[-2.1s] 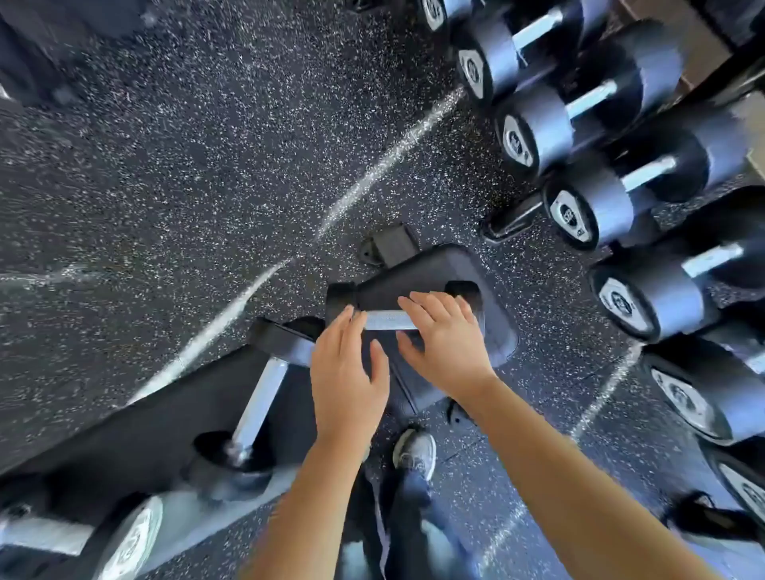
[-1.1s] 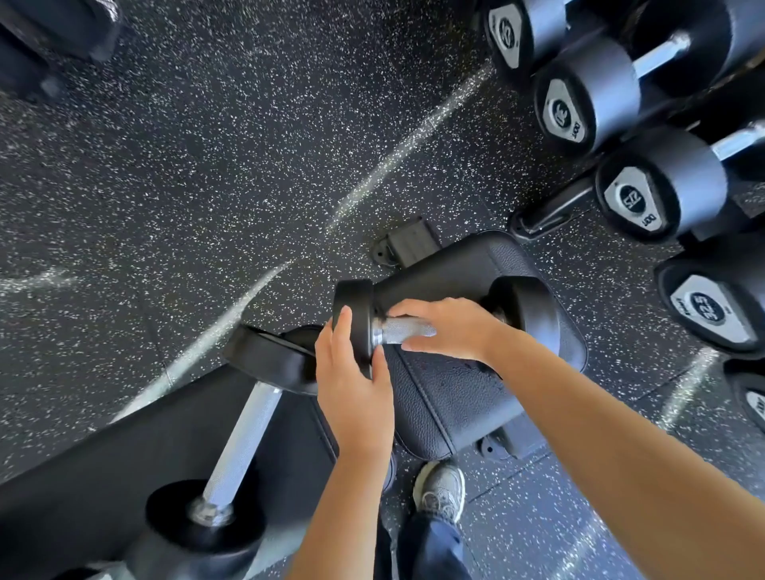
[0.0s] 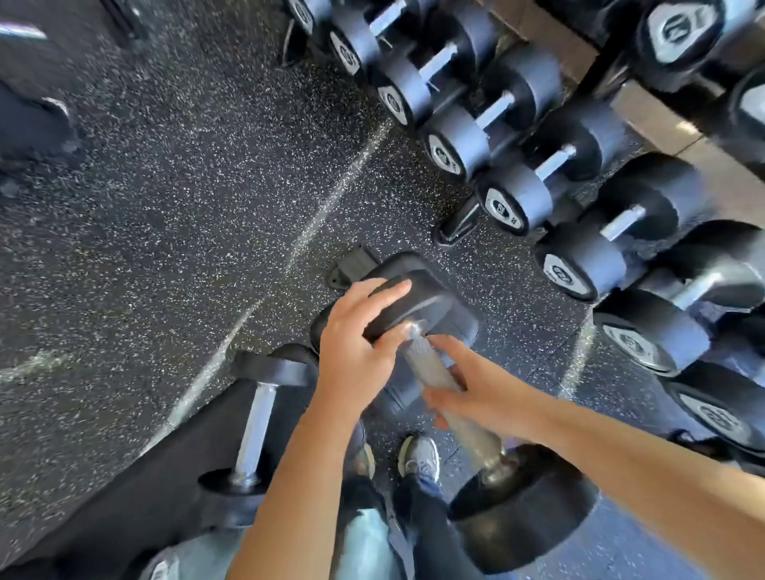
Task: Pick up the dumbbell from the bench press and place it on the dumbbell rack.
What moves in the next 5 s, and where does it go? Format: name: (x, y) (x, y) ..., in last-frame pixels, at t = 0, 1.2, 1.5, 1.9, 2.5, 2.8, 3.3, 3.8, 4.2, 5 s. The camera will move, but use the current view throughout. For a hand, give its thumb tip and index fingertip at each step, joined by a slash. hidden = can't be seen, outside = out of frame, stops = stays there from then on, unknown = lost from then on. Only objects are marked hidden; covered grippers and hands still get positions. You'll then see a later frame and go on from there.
black 4 kg dumbbell with chrome handle: (454, 404) hidden hidden hidden outside outside outside outside outside outside

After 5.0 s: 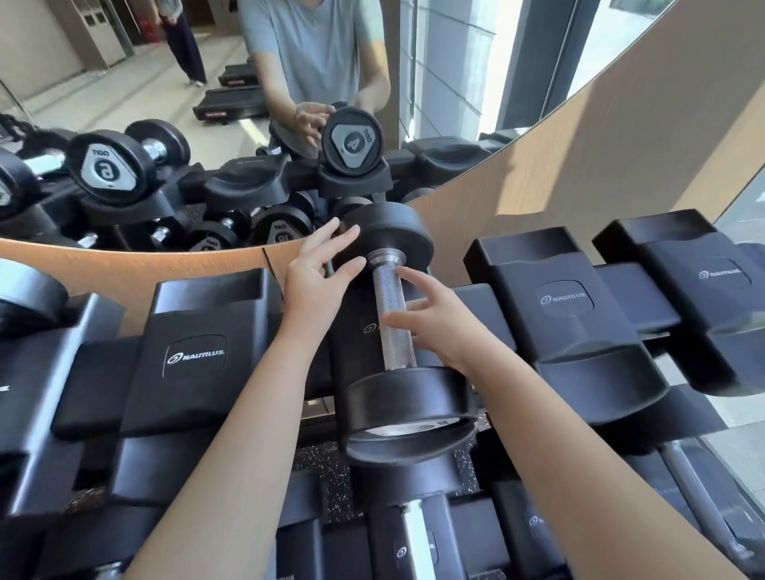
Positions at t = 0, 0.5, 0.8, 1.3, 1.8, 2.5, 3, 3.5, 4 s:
left hand: (361, 262)/(359, 225) (384, 411)/(384, 367) (385, 419)/(378, 362) (363, 429)/(354, 382) (389, 421)/(384, 363) (388, 421)/(380, 378) (379, 447)/(361, 387) outside outside
right hand: (379, 317)/(388, 270) (420, 393)/(418, 359) (428, 421)/(432, 368) (418, 414)/(418, 353) (445, 425)/(444, 361) (455, 419)/(456, 360) (444, 433)/(453, 366) outside outside

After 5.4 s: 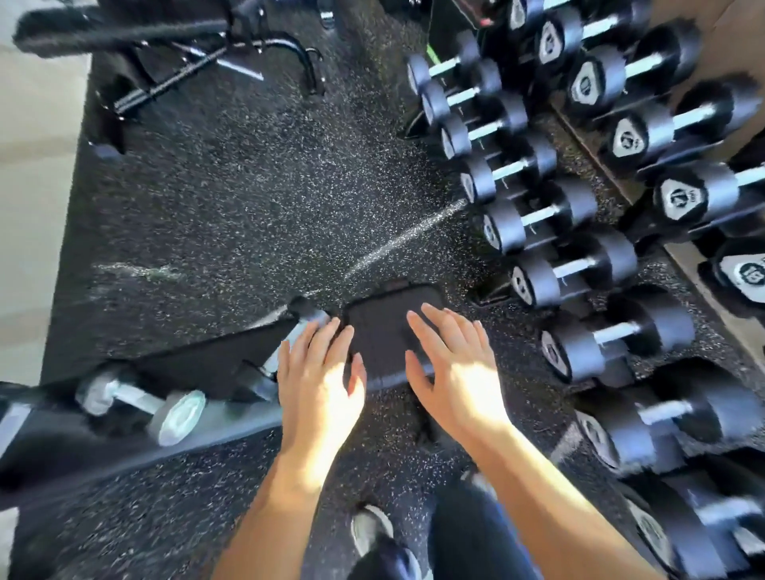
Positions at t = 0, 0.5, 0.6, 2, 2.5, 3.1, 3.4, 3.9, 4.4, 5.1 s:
black 4 kg dumbbell with chrome handle: (282, 350) (282, 350) (282, 350) (284, 346) (298, 369) (300, 319) (347, 332) (572, 417) outside outside
left hand: (350, 356)/(347, 333) (238, 338)/(229, 326) (234, 337)/(223, 327) (270, 375)/(248, 364) (253, 358)/(255, 331) (259, 267)/(263, 230) (344, 246)/(357, 204) (641, 321)/(724, 293) outside outside
right hand: (411, 355)/(415, 316) (277, 308)/(269, 279) (268, 305)/(259, 280) (282, 369)/(271, 364) (281, 377)/(278, 358) (280, 325)/(288, 286) (332, 324)/(348, 282) (557, 389)/(601, 356) outside outside

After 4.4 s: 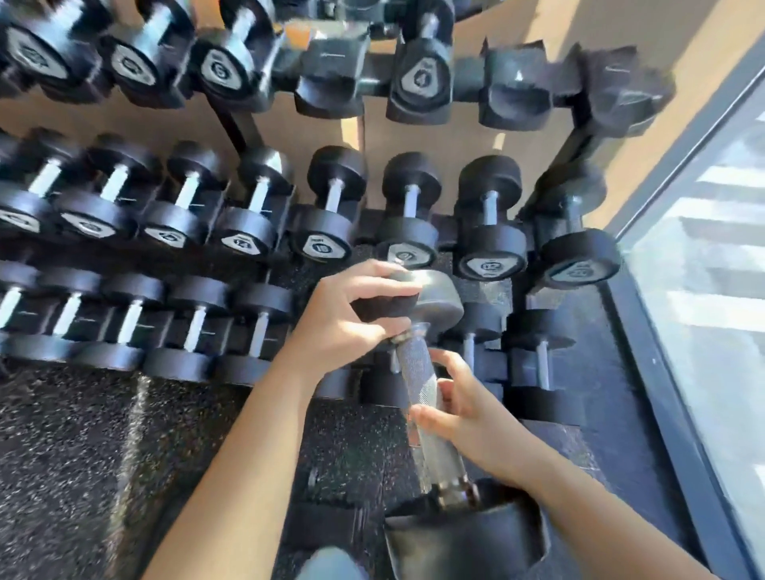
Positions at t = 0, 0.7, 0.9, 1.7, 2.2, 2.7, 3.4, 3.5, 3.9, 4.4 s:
black 4 kg dumbbell with chrome handle: (430, 415) (396, 249) (356, 198) (327, 85) (329, 57) (340, 63) (325, 31) stops
left hand: (408, 322)/(419, 282) (393, 178)/(404, 148) (358, 128)/(368, 99) (317, 19)/outside outside (328, 4)/outside (312, 42)/(313, 24) (312, 49)/(312, 27) (311, 53)/(312, 30) (302, 59)/(302, 33)
right hand: (407, 406)/(412, 353) (381, 237)/(391, 211) (343, 184)/(357, 163) (311, 64)/(322, 50) (316, 36)/(326, 25) (327, 42)/(340, 34) (323, 37)/(325, 30) (322, 42)/(325, 32) (329, 64)/(331, 36) (324, 57)/(328, 33)

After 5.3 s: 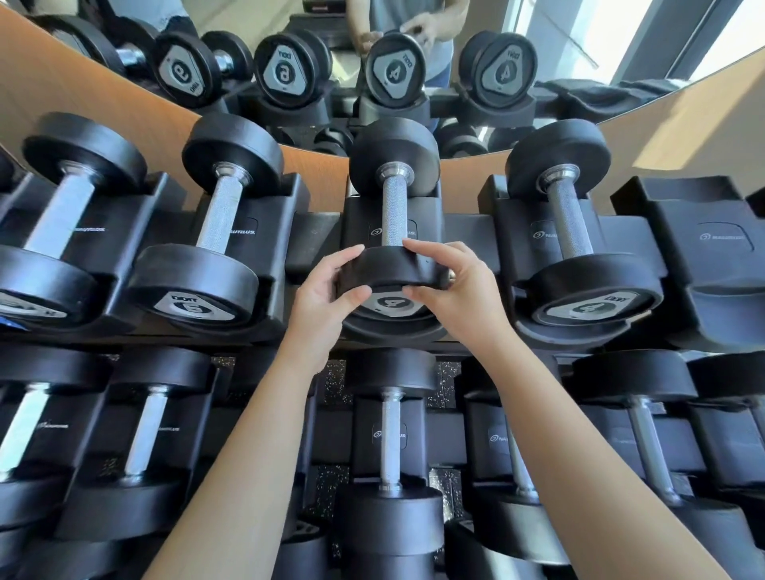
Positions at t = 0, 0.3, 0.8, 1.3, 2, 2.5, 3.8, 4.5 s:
left hand: (372, 290)/(367, 245) (388, 282)/(388, 238) (364, 288)/(365, 242) (370, 292)/(365, 244) (371, 388)/(365, 345) outside unknown
right hand: (401, 289)/(401, 237) (411, 297)/(423, 244) (402, 296)/(404, 244) (409, 292)/(417, 236) (425, 391)/(424, 345) outside unknown

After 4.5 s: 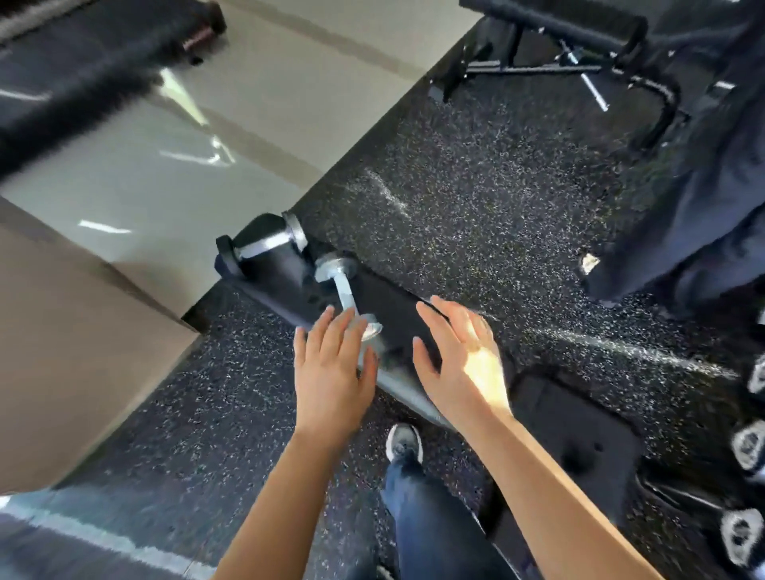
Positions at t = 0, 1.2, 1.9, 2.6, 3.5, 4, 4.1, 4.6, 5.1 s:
small black dumbbell with thin heads: (347, 295) (340, 291) (350, 280) (421, 224) outside hidden hidden hidden hidden
left hand: (367, 347)/(361, 324) (329, 268)/(328, 254) (338, 250)/(341, 234) (457, 162)/(473, 139) unknown
right hand: (420, 339)/(423, 307) (333, 299)/(335, 273) (341, 290)/(336, 254) (409, 232)/(435, 174) outside unknown

